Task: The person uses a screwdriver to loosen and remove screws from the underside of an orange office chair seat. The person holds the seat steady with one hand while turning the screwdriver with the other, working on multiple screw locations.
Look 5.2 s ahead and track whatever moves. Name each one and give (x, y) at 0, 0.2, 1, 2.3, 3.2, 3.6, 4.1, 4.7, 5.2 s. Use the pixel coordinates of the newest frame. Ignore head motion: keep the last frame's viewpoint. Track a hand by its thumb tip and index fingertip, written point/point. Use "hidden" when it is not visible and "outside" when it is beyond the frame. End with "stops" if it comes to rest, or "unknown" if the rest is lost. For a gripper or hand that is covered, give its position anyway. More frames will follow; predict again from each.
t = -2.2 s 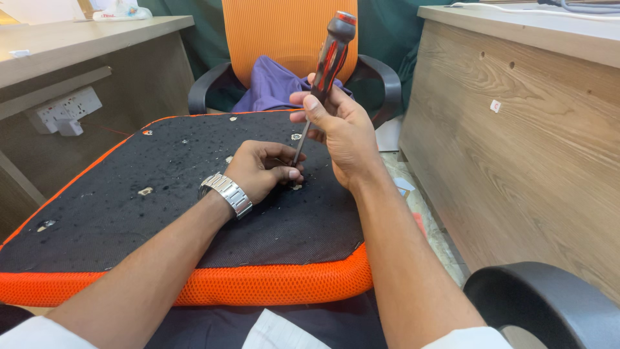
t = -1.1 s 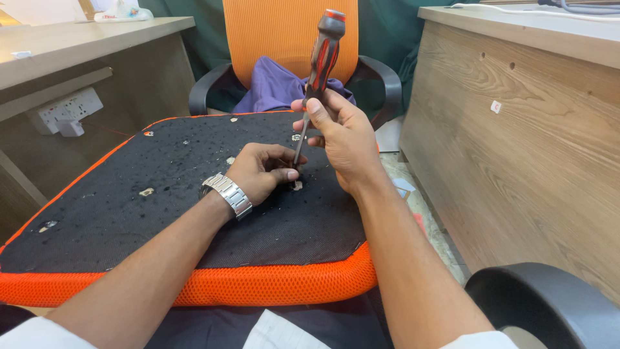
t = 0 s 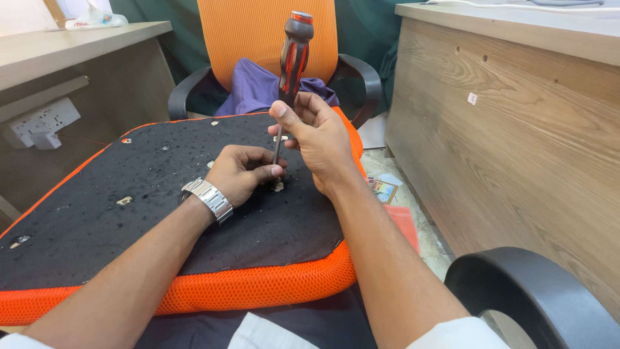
red and black screwdriver: (289, 85) (293, 86) (300, 88) (296, 87) (298, 90) (302, 91) (297, 91) (293, 89) (291, 89)
right hand: (278, 105)/(280, 104) (290, 102)/(277, 98) (280, 108)/(291, 107) (272, 138)/(278, 129) (282, 119)/(279, 106) (274, 121)/(282, 103) (274, 125)/(288, 108) (269, 125)/(276, 101) (269, 126)/(284, 109)

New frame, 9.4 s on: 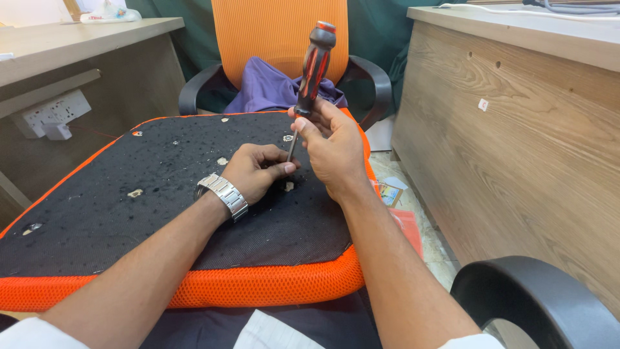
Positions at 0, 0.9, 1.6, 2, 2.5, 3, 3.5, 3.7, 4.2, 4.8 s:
left hand: (293, 167)/(297, 164) (294, 171)/(296, 168) (294, 169)/(298, 166) (295, 170)/(299, 164) (294, 171)/(300, 165) (292, 175)/(297, 168) (292, 171)/(300, 165) (293, 174)/(296, 170) (294, 174)/(294, 176) (293, 173)/(299, 171)
right hand: (298, 123)/(299, 103) (290, 127)/(297, 109) (291, 126)/(297, 106) (292, 125)/(293, 106) (290, 123)/(293, 102) (289, 126)/(293, 104) (294, 127)/(293, 104) (291, 128)/(298, 111) (287, 129)/(293, 112) (291, 130)/(297, 118)

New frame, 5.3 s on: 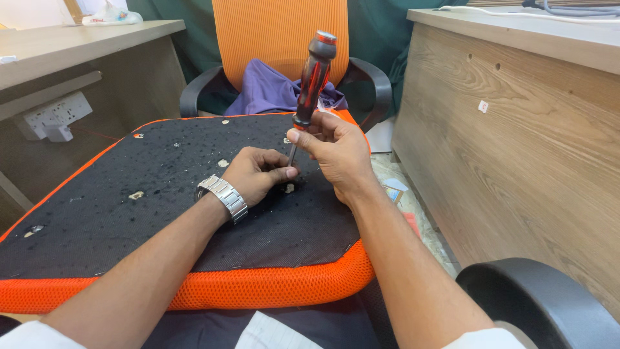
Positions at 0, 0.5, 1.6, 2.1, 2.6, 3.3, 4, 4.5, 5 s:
red and black screwdriver: (308, 100) (316, 102) (297, 98) (286, 100) (279, 96) (291, 97) (278, 95) (276, 95) (286, 97)
orange chair seat with black underside: (192, 205) (191, 204) (189, 206) (181, 208) (188, 204) (179, 203) stops
left hand: (294, 173)/(296, 172) (292, 170)/(296, 172) (289, 167)/(294, 177) (275, 167)/(279, 179) (278, 163)/(278, 164) (276, 160)/(281, 161) (273, 158)/(279, 163) (276, 158)/(279, 153) (241, 162)/(259, 154)
right hand: (293, 134)/(294, 120) (293, 134)/(294, 126) (288, 109)/(289, 91) (275, 110)/(281, 92) (265, 110)/(275, 93) (285, 106)/(278, 100) (276, 116)/(277, 105) (272, 118)/(271, 109) (278, 117)/(279, 109)

